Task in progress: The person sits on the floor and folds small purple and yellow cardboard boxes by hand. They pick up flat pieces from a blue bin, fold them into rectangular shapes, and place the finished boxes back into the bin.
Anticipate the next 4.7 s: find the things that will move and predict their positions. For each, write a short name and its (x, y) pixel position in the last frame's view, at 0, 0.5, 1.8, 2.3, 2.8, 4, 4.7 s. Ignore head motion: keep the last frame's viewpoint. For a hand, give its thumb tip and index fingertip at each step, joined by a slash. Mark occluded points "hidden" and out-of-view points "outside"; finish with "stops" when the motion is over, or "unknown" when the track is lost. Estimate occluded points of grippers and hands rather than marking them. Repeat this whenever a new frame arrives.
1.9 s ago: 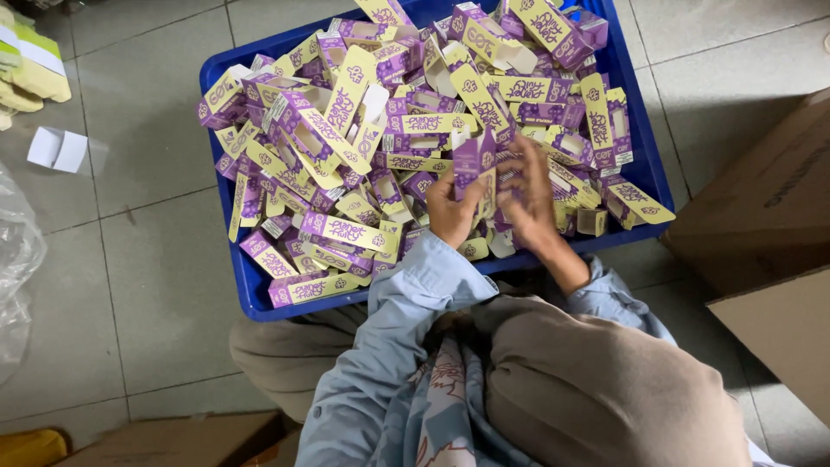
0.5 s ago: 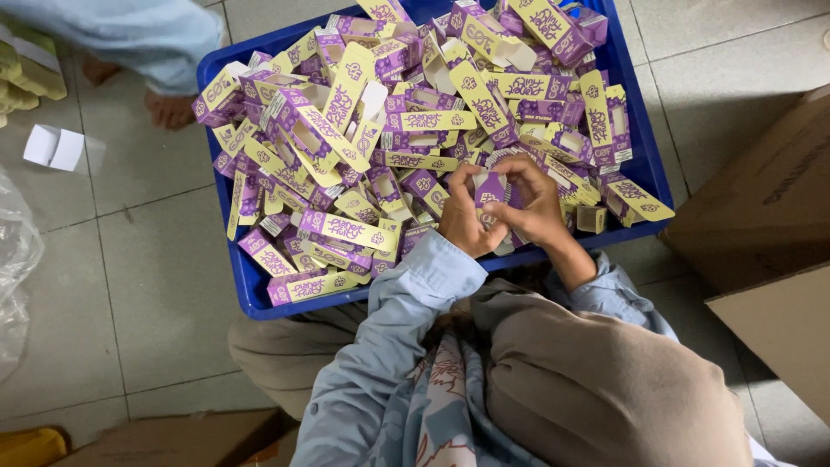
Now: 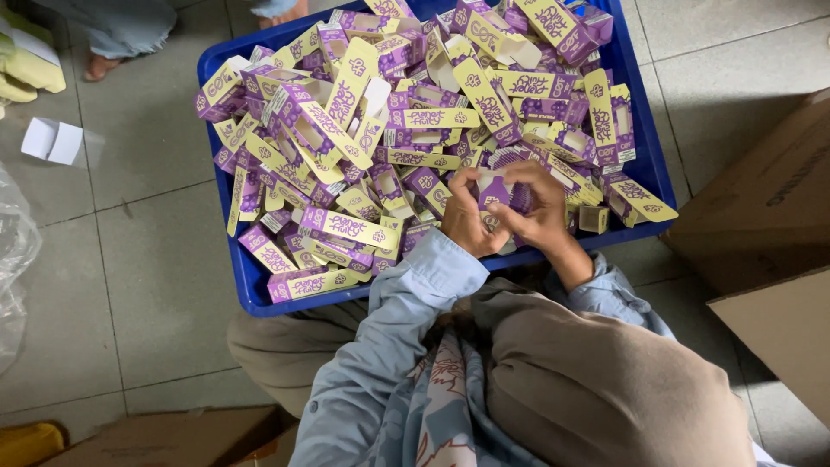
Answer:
purple and yellow cardboard box: (495, 204) (500, 209) (490, 213) (490, 215) (499, 225) (495, 226) (467, 198)
left hand: (504, 207)/(484, 171) (504, 209)/(498, 180) (510, 216)/(494, 202) (509, 220)/(490, 193) (508, 229)/(506, 206) (503, 214)/(503, 195) (442, 165)/(444, 149)
right hand: (487, 207)/(502, 182) (493, 208)/(508, 195) (499, 208)/(500, 199) (495, 221)/(495, 208) (508, 229)/(512, 225) (499, 219)/(505, 218) (546, 206)/(527, 177)

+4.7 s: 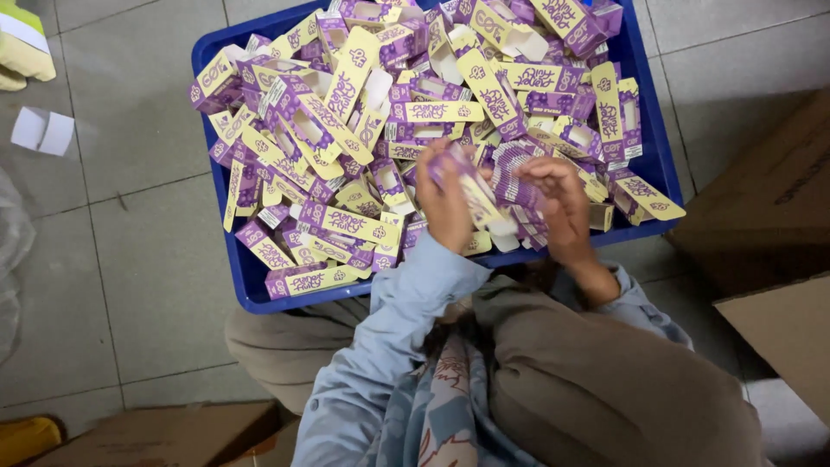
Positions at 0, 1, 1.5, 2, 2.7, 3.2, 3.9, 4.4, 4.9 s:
purple and yellow cardboard box: (469, 191) (497, 219) (492, 221) (492, 227) (498, 131) (406, 63) stops
purple and yellow cardboard box: hidden hidden hidden hidden hidden hidden (543, 98) (488, 149) (492, 165)
flat purple and yellow box blank: hidden hidden hidden hidden hidden hidden (463, 141) (474, 140) (484, 122)
left hand: (444, 157)/(446, 140) (468, 164)/(483, 161) (480, 163)/(493, 166) (479, 174)/(484, 176) (437, 159)/(472, 157) (479, 192)/(497, 184) (469, 149)/(414, 116) (496, 198)/(494, 168) (500, 209)/(503, 176)
right hand: (552, 200)/(532, 170) (498, 231)/(509, 199) (504, 186)/(495, 183) (512, 195)/(494, 185) (501, 152)/(510, 143) (544, 174)/(551, 160) (566, 84)/(550, 85) (494, 138)/(474, 121) (455, 195)/(474, 148)

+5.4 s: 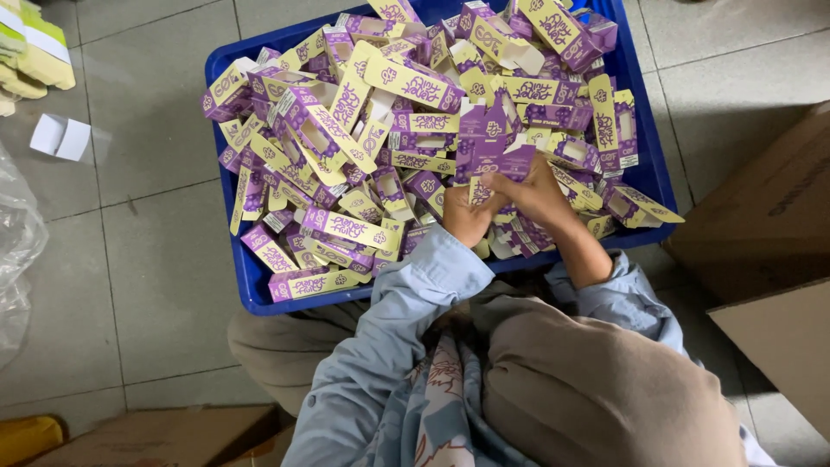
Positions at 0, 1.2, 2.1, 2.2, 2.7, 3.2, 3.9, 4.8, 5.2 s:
purple and yellow cardboard box: (499, 176) (489, 175) (491, 194) (491, 196) (495, 193) (484, 207) (491, 217) (498, 201) (496, 201)
left hand: (506, 190)/(501, 209) (499, 191)/(474, 150) (506, 202)/(479, 164) (500, 207)/(484, 165) (512, 200)/(488, 173) (475, 195)/(481, 180) (476, 179)/(500, 176) (507, 203)/(497, 173) (510, 208)/(501, 188)
right hand: (494, 173)/(492, 176) (488, 184)/(512, 138) (482, 212)/(483, 192) (485, 214)/(486, 199) (500, 189)/(510, 154) (491, 200)/(491, 167) (500, 185)/(502, 166) (506, 177)/(506, 178) (510, 190)/(512, 179)

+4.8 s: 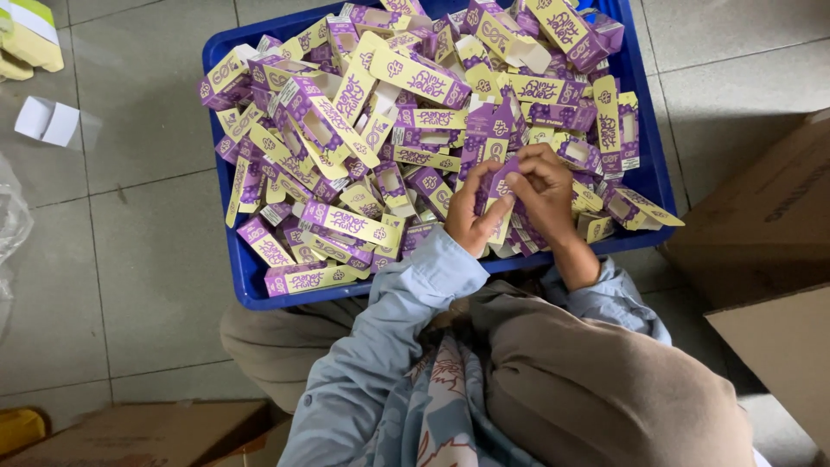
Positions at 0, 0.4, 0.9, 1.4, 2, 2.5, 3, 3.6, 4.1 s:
purple and yellow cardboard box: (499, 197) (498, 197) (492, 204) (493, 213) (497, 220) (503, 218) (461, 198) (469, 188) (457, 188)
left hand: (509, 200)/(500, 168) (512, 205)/(503, 184) (510, 216)/(492, 202) (510, 224)/(496, 211) (514, 232)/(497, 207) (510, 231)/(504, 218) (435, 162)/(436, 161) (431, 162)/(461, 158) (439, 179)/(427, 163)
right hand: (508, 174)/(507, 174) (513, 186)/(514, 175) (512, 205)/(508, 199) (501, 212)/(499, 201) (513, 214)/(510, 213) (506, 218)/(514, 184) (538, 186)/(519, 169) (486, 234)/(492, 213) (580, 195)/(560, 178)

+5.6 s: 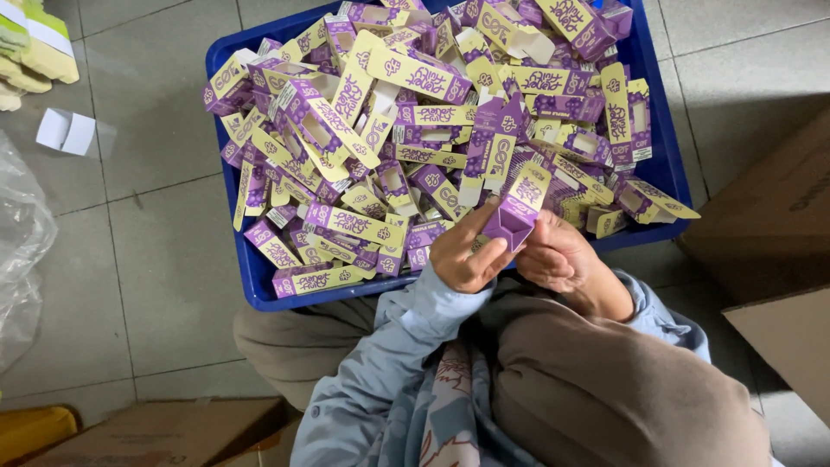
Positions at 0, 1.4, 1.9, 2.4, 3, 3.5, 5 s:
purple and yellow cardboard box: (516, 208) (500, 208) (500, 208) (400, 147) hidden hidden hidden
purple and yellow cardboard box: hidden hidden hidden hidden (552, 117) (457, 160) (485, 171)
left hand: (518, 244)/(507, 240) (509, 226)/(503, 207) (506, 228)/(501, 211) (359, 156)/(273, 132) (482, 195)/(466, 150) (482, 154)/(465, 156) (512, 205)/(490, 166)
right hand: (538, 221)/(533, 233) (520, 216)/(498, 237) (525, 217)/(500, 243) (570, 175)/(577, 149) (568, 127)/(566, 145) (458, 198)/(465, 189) (506, 169)/(490, 137)

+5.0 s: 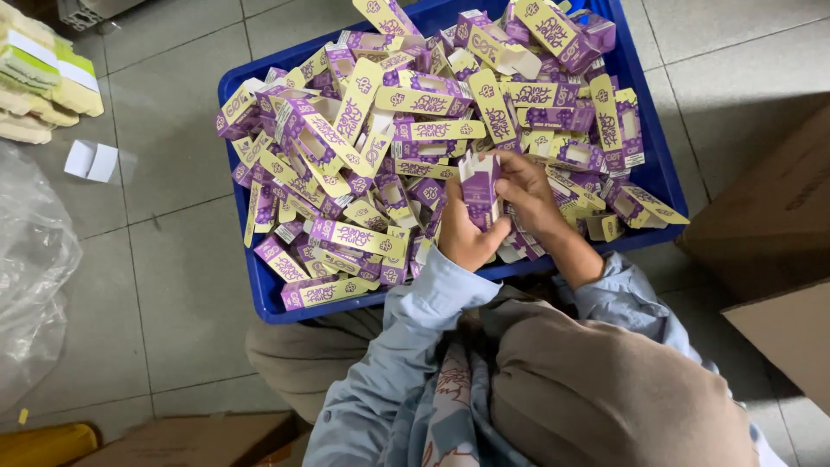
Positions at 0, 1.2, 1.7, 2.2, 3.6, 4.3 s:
purple and yellow cardboard box: (480, 188) (481, 199) (486, 203) (489, 226) (481, 242) (483, 241)
left hand: (506, 220)/(484, 183) (497, 223)/(463, 162) (505, 218)/(488, 184) (488, 229)/(486, 219) (489, 247)/(490, 250) (495, 264)/(489, 245)
right hand: (499, 185)/(484, 155) (492, 191)/(489, 179) (495, 194)/(492, 196) (493, 237)/(497, 213) (491, 254)/(493, 241) (480, 265)/(493, 238)

